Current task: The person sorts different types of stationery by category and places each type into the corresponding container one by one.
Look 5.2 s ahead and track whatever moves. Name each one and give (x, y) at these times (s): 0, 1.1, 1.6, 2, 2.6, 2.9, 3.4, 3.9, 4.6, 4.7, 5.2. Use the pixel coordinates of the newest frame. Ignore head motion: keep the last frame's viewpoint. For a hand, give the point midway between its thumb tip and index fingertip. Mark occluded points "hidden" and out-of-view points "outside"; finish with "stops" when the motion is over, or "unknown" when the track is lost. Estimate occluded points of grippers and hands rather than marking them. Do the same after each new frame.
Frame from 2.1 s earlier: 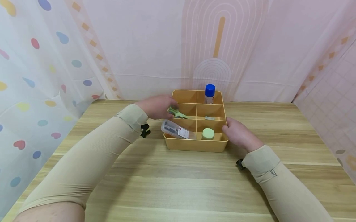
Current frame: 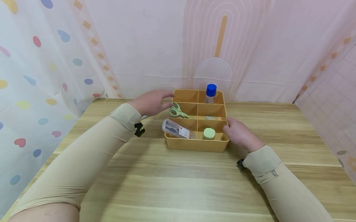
white marker with black cap: hidden (141, 111) (141, 111) (141, 111) (141, 111) (141, 111) (141, 111) (141, 111) (141, 105) (142, 104) (145, 101)
left hand: (166, 100) (142, 100) (136, 103) (132, 107) (130, 110) (130, 112) (130, 113) (130, 114) (132, 109) (132, 108) (135, 105)

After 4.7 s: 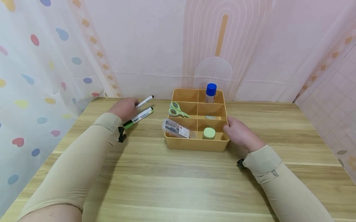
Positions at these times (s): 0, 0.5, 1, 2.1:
white marker with black cap: (141, 104) (144, 101) (150, 98) (168, 94)
left hand: (131, 108) (134, 104) (140, 102) (156, 96)

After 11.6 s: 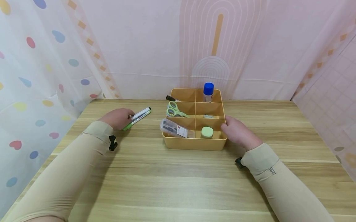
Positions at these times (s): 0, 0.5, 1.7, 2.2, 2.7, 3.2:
white marker with black cap: (137, 115) (137, 115) (135, 111) (136, 108) (143, 103) (149, 100)
left hand: (127, 119) (126, 119) (124, 117) (126, 114) (131, 109) (137, 105)

